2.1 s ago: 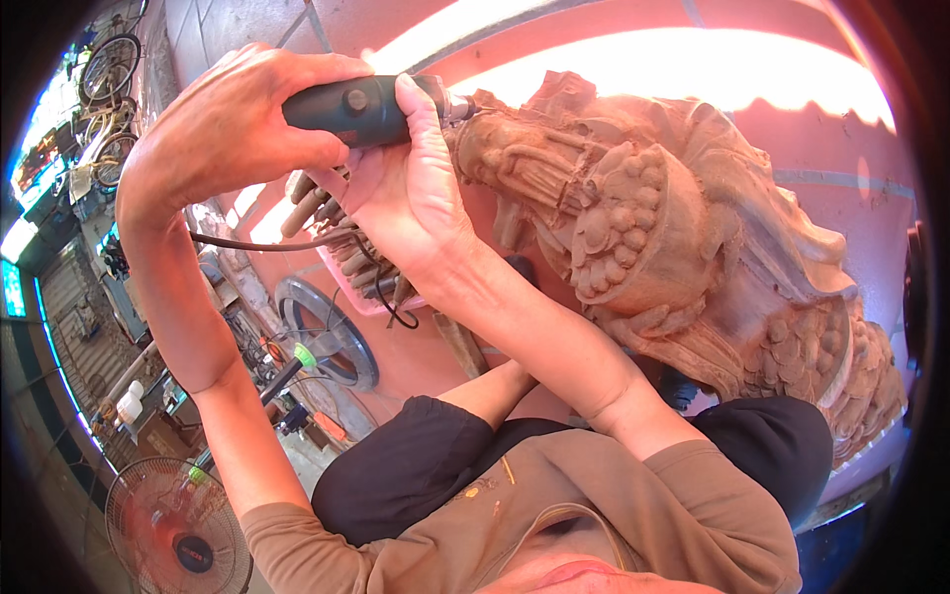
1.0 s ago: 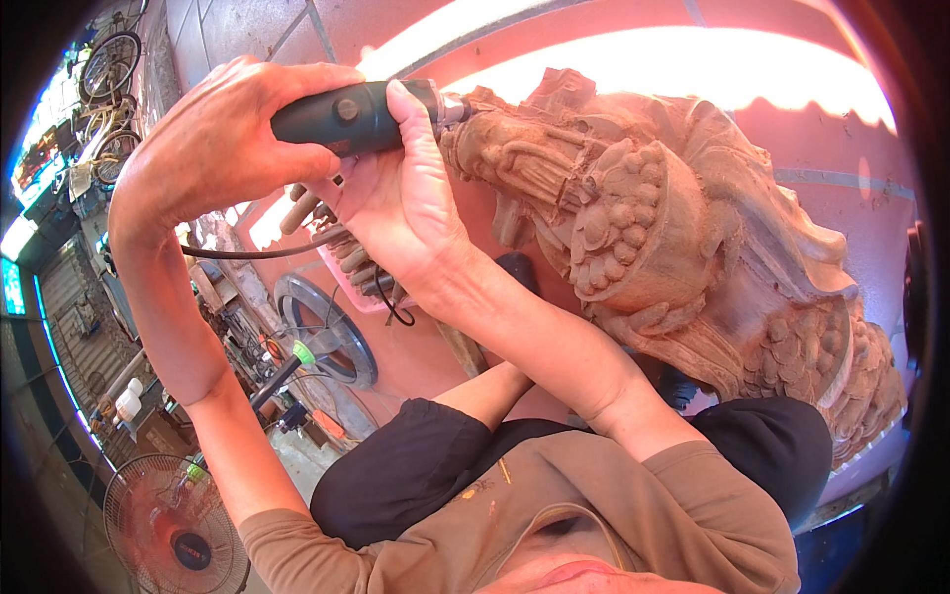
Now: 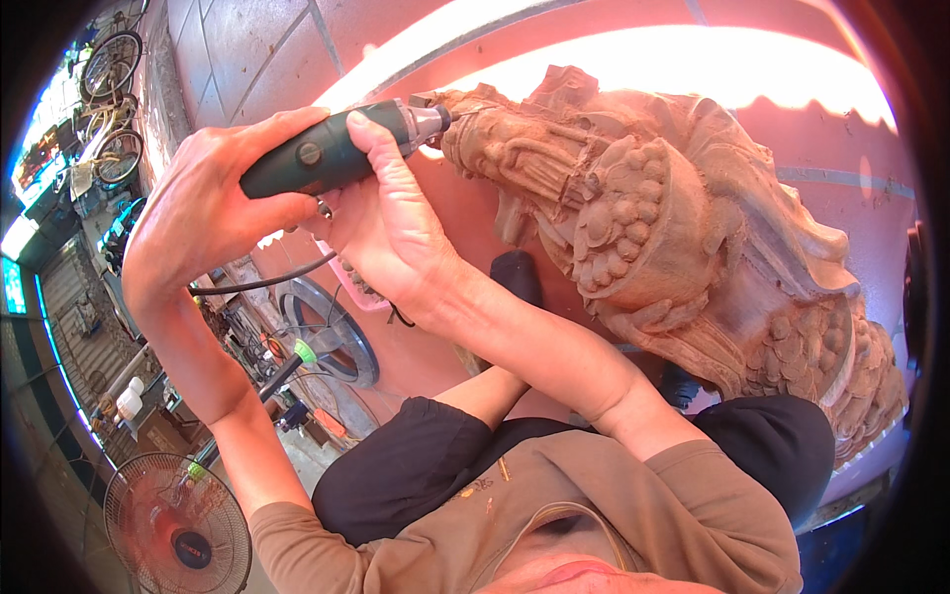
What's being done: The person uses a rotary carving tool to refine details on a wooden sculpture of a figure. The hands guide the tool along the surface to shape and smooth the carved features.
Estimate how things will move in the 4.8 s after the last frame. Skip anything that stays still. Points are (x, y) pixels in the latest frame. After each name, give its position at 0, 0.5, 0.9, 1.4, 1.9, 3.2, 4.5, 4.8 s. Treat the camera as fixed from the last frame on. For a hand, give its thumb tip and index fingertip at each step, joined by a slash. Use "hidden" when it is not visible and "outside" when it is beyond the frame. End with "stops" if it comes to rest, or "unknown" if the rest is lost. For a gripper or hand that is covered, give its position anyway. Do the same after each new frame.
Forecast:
green rotary carving tool: (338, 150) (343, 165) (361, 160) (353, 171) (360, 187) (363, 178) (409, 136) (405, 123)
left hand: (296, 204)/(321, 117) (313, 224)/(324, 133) (323, 218)/(340, 132) (326, 230)/(329, 138) (341, 251)/(332, 162) (341, 244)/(336, 147) (344, 187)/(397, 92) (336, 171)/(390, 84)
right hand: (363, 114)/(331, 123) (363, 137)/(334, 140) (380, 132)/(351, 131) (370, 143)/(342, 145) (370, 161)/(346, 157) (375, 152)/(348, 144) (452, 101)/(397, 101) (444, 92)/(389, 92)

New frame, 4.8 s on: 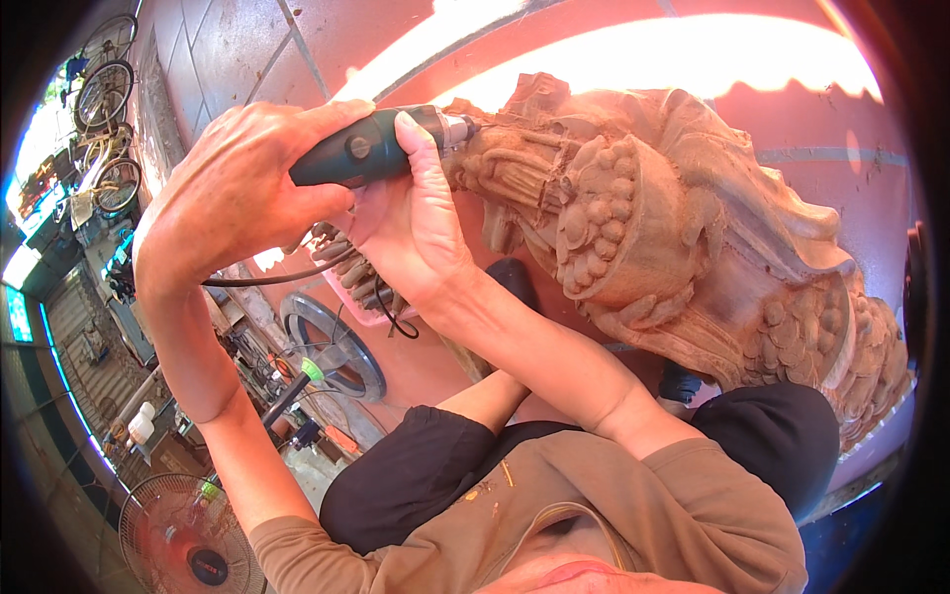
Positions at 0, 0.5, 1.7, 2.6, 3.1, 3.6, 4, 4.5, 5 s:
green rotary carving tool: (378, 147) (375, 146) (382, 147) (413, 145) (406, 147) (400, 148) (401, 150) (411, 150) (401, 151)
left hand: (318, 198)/(362, 111) (317, 197)/(360, 109) (325, 197)/(364, 109) (351, 194)/(407, 106) (357, 188)/(395, 115) (354, 191)/(385, 119) (352, 196)/(385, 119) (353, 201)/(406, 112) (346, 203)/(384, 118)
right hand: (412, 113)/(362, 118) (412, 111)/(361, 119) (423, 109)/(367, 115) (467, 109)/(405, 109) (447, 117)/(399, 114) (442, 110)/(384, 114) (455, 115)/(386, 119) (463, 113)/(394, 114) (450, 117)/(388, 118)

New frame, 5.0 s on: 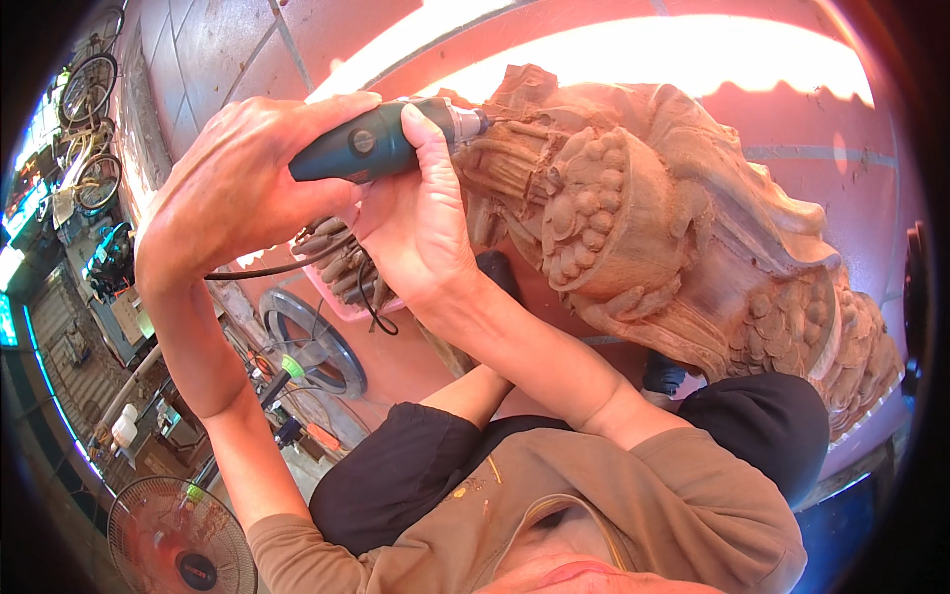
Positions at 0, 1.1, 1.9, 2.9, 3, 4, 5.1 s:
green rotary carving tool: (384, 140) (396, 136) (388, 136) (386, 133) (389, 133) (376, 143) (361, 135)
left hand: (328, 193)/(368, 106) (347, 182)/(378, 102) (328, 187)/(373, 95) (327, 188)/(367, 92) (343, 179)/(374, 100) (315, 196)/(361, 106) (311, 179)/(349, 112)
right hand: (436, 106)/(372, 106) (432, 105)/(386, 105) (434, 100)/(368, 105) (435, 95)/(377, 102) (435, 96)/(380, 100) (424, 107)/(363, 110) (394, 103)/(354, 104)

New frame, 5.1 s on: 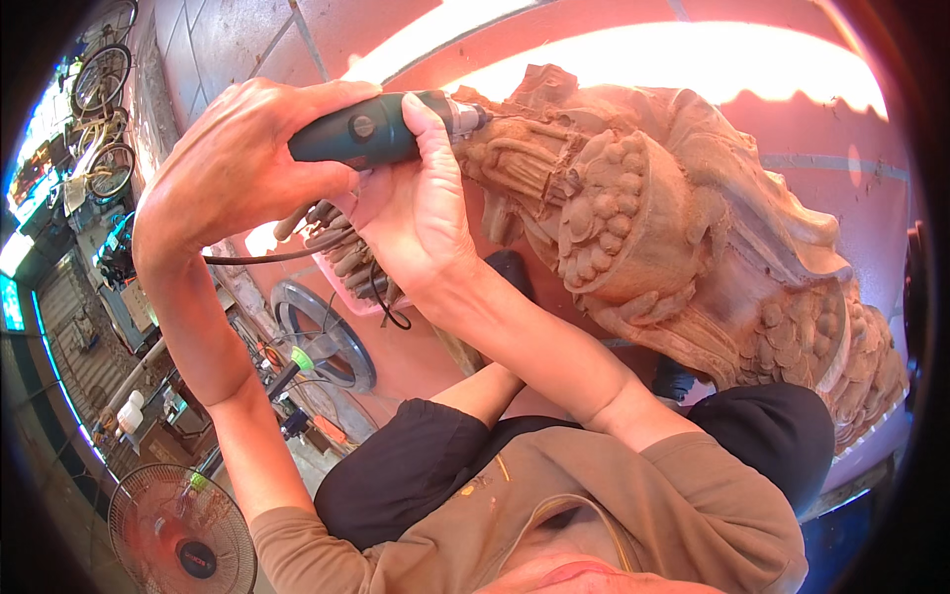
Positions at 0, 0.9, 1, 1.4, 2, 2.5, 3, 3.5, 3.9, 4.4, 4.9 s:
green rotary carving tool: (383, 129) (361, 130) (370, 129) (376, 134) (389, 134) (393, 153) (413, 156) (406, 158) (402, 159) (414, 156) (415, 165)
left hand: (331, 172)/(371, 106) (317, 172)/(351, 106) (322, 172)/(357, 107) (330, 177)/(364, 107) (331, 183)/(374, 99) (323, 211)/(380, 116) (349, 212)/(401, 117) (343, 209)/(394, 118) (347, 211)/(394, 118) (355, 207)/(407, 115) (350, 223)/(409, 125)
right hand: (417, 98)/(376, 98) (401, 94)/(350, 100) (405, 95)/(354, 100) (418, 97)/(363, 105) (431, 95)/(376, 100) (441, 119)/(383, 113) (455, 127)/(416, 123) (444, 131)/(410, 125) (441, 125)/(399, 121) (449, 121)/(408, 117) (454, 131)/(401, 123)

